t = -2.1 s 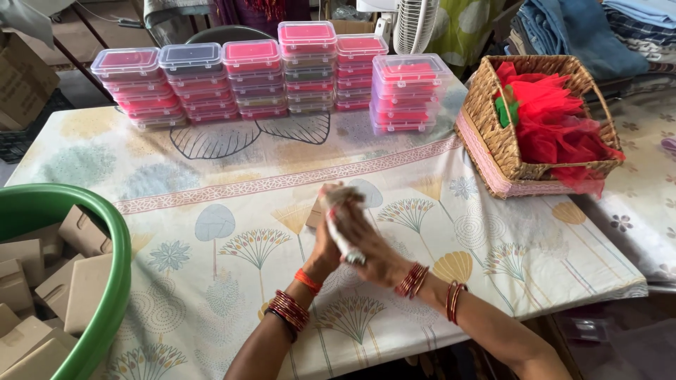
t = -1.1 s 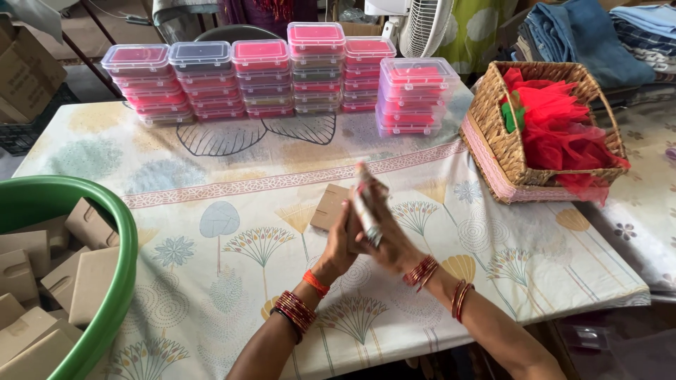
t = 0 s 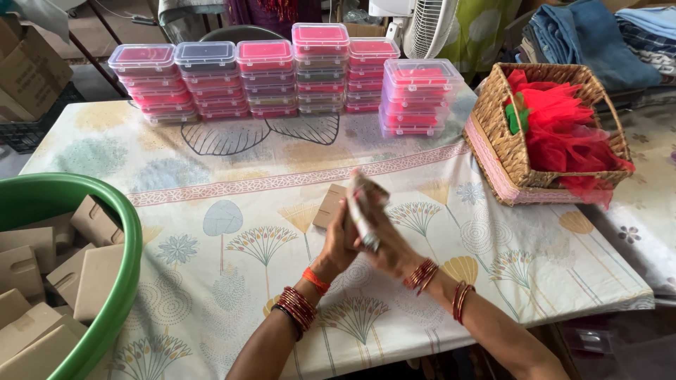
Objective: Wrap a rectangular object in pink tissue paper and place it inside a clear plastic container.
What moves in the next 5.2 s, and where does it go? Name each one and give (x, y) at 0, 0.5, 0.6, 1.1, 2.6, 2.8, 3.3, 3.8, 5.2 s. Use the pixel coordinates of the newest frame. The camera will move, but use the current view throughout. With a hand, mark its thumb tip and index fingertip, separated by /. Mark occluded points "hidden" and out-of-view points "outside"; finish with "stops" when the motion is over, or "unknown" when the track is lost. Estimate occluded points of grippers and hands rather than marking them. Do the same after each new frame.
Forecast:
brown rectangular block: (351, 220) (355, 225) (338, 209) (338, 210) (358, 219) (338, 202) (343, 204) (344, 216) (350, 223)
floral cloth: (365, 211) (371, 204) (346, 222) (350, 219) (377, 196) (343, 228) (347, 223) (359, 214) (363, 204)
left hand: (339, 200)/(362, 199) (342, 202)/(365, 199) (326, 198)/(344, 187) (331, 197)/(351, 183) (346, 200)/(367, 198) (317, 195)/(348, 191) (315, 195)/(346, 189) (323, 195)/(354, 192) (336, 200)/(364, 197)
right hand: (356, 237)/(364, 191) (357, 233)/(364, 188) (339, 257)/(338, 213) (341, 252)/(344, 207) (366, 221)/(372, 178) (345, 254)/(334, 217) (345, 248)/(336, 210) (346, 238)/(346, 197) (343, 237)/(344, 195)

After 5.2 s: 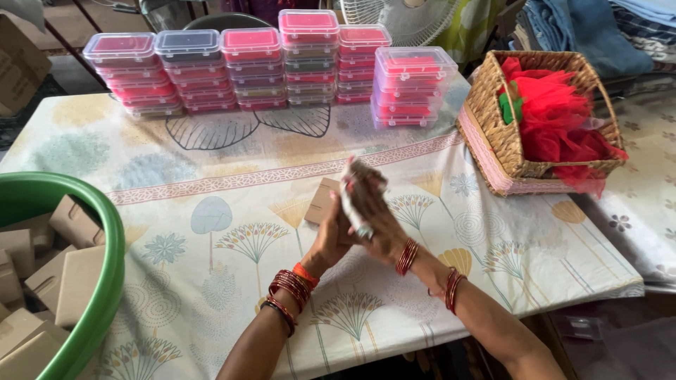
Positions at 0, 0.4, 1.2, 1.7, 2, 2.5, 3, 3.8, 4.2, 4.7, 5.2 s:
brown rectangular block: (345, 216) (331, 197) (353, 212) (352, 212) (321, 198) (322, 199) (338, 205) (321, 198) (334, 203) (340, 213) (342, 210)
floral cloth: (358, 197) (339, 221) (375, 189) (376, 188) (353, 214) (358, 221) (364, 209) (359, 221) (354, 216) (351, 209) (359, 205)
left hand: (330, 193)/(359, 190) (311, 190)/(344, 187) (337, 197)/(356, 198) (354, 203)/(354, 199) (318, 191)/(297, 179) (318, 192)/(296, 180) (335, 199)/(311, 181) (317, 193)/(308, 185) (330, 189)/(334, 188) (338, 204)/(362, 198) (334, 202)/(357, 207)
right hand: (338, 231)/(338, 188) (332, 252)/(330, 209) (364, 214)/(367, 170) (363, 214)/(373, 173) (350, 239)/(357, 251) (358, 230)/(350, 237) (364, 218)/(356, 211) (359, 231)/(354, 210) (358, 233)/(351, 207) (355, 229)/(351, 199) (372, 234)/(351, 194)

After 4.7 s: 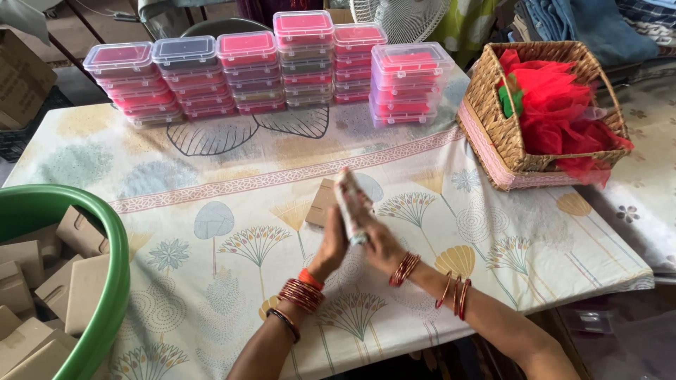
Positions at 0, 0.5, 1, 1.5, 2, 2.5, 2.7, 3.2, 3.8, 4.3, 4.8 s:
floral cloth: (351, 207) (359, 203) (365, 193) (359, 190) (369, 187) (368, 189) (362, 202) (366, 195) (355, 203) (366, 193) (375, 182)
left hand: (338, 202)/(362, 196) (334, 200)/(357, 205) (332, 201)/(352, 204) (323, 198)/(343, 194) (335, 200)/(356, 200) (337, 200)/(355, 200) (334, 198)/(355, 199) (337, 198)/(357, 196) (327, 194)/(349, 194) (331, 195)/(352, 196) (340, 196)/(361, 198)
right hand: (355, 227)/(350, 197) (372, 232)/(350, 192) (373, 222)/(355, 178) (360, 217)/(349, 181) (354, 212)/(359, 170) (352, 222)/(359, 176) (352, 234)/(352, 188) (353, 219)/(356, 177) (344, 235)/(340, 193) (351, 222)/(356, 179) (358, 214)/(367, 169)

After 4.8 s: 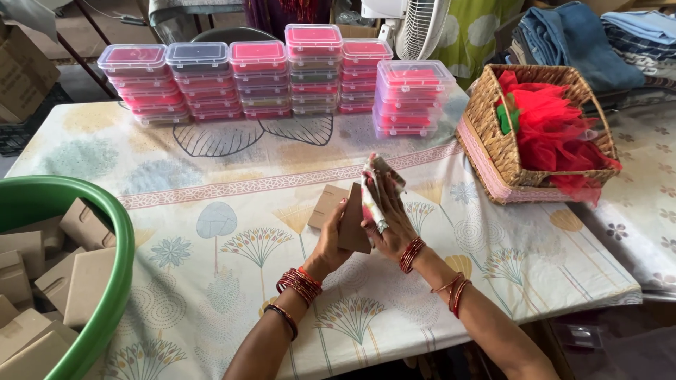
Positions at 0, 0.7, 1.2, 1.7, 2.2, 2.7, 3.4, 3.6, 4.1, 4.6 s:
brown rectangular block: (354, 220) (341, 210) (340, 221) (356, 224) (359, 223) (348, 219) (337, 208) (336, 203) (336, 201) (329, 199)
floral cloth: (378, 190) (347, 223) (357, 212) (378, 194) (380, 189) (371, 195) (355, 216) (343, 230) (344, 233) (340, 236)
left hand: (342, 203)/(362, 206) (324, 198)/(348, 197) (331, 201)/(352, 202) (345, 207)/(365, 205) (347, 205)/(369, 211) (335, 203)/(358, 207) (323, 205)/(346, 198) (316, 206)/(347, 204) (315, 204)/(341, 197) (308, 202)/(336, 201)
right hand: (360, 221)/(371, 177) (342, 247)/(332, 213) (348, 244)/(342, 202) (359, 221)/(373, 179) (363, 218)/(374, 177) (357, 224)/(366, 181) (349, 243)/(348, 199) (341, 268)/(334, 223) (340, 273)/(332, 223) (336, 277)/(329, 225)

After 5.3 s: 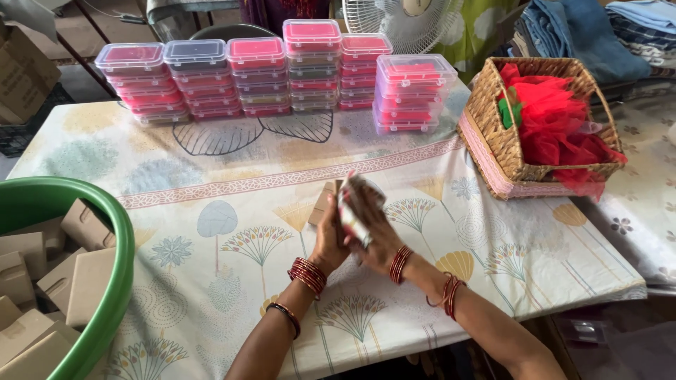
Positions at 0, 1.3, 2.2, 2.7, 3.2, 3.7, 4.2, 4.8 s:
brown rectangular block: (340, 213) (348, 221) (347, 215) (340, 210) (320, 201) (317, 201) (344, 212) (345, 221)
floral cloth: (357, 209) (369, 207) (371, 201) (367, 216) (360, 227) (354, 235) (366, 224) (358, 220)
left hand: (329, 195)/(356, 190) (339, 198)/(361, 196) (358, 212)/(362, 220) (342, 205)/(340, 197) (315, 195)/(296, 189) (312, 197)/(291, 190) (333, 201)/(348, 206) (339, 211)/(355, 204)
right hand: (345, 238)/(349, 192) (359, 233)/(359, 186) (359, 224)/(361, 175) (359, 232)/(356, 226) (364, 234)/(354, 222) (365, 243)/(354, 233) (368, 227)/(358, 223) (357, 244)/(358, 204)

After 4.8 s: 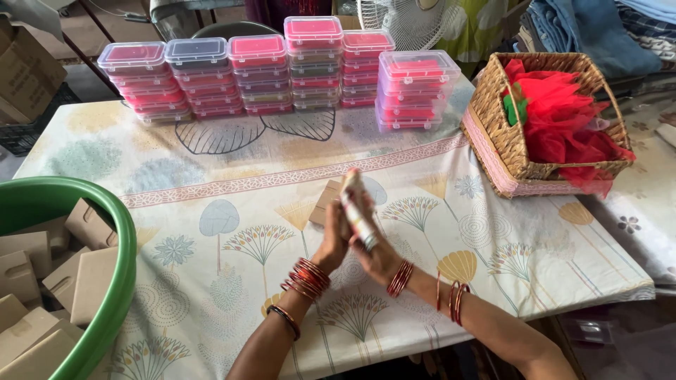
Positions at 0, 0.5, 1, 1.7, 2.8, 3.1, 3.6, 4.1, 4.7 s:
brown rectangular block: (344, 211) (352, 217) (344, 221) (253, 226) (269, 221) stops
floral cloth: (357, 209) (369, 186) (375, 191) (399, 184) (384, 207) stops
left hand: (338, 200)/(355, 194) (341, 200)/(362, 199) (334, 208)/(357, 212) (303, 207)/(291, 175) (352, 219)/(366, 201) (358, 216)/(369, 200) (356, 214)/(368, 197) stops
right hand: (356, 233)/(357, 193) (363, 206)/(366, 170) (362, 208)/(367, 172) (399, 186)/(395, 179) (553, 72)/(561, 47) (584, 14)/(583, 22) (557, 54)/(562, 56) (558, 55)/(559, 59) (556, 46)/(555, 48)

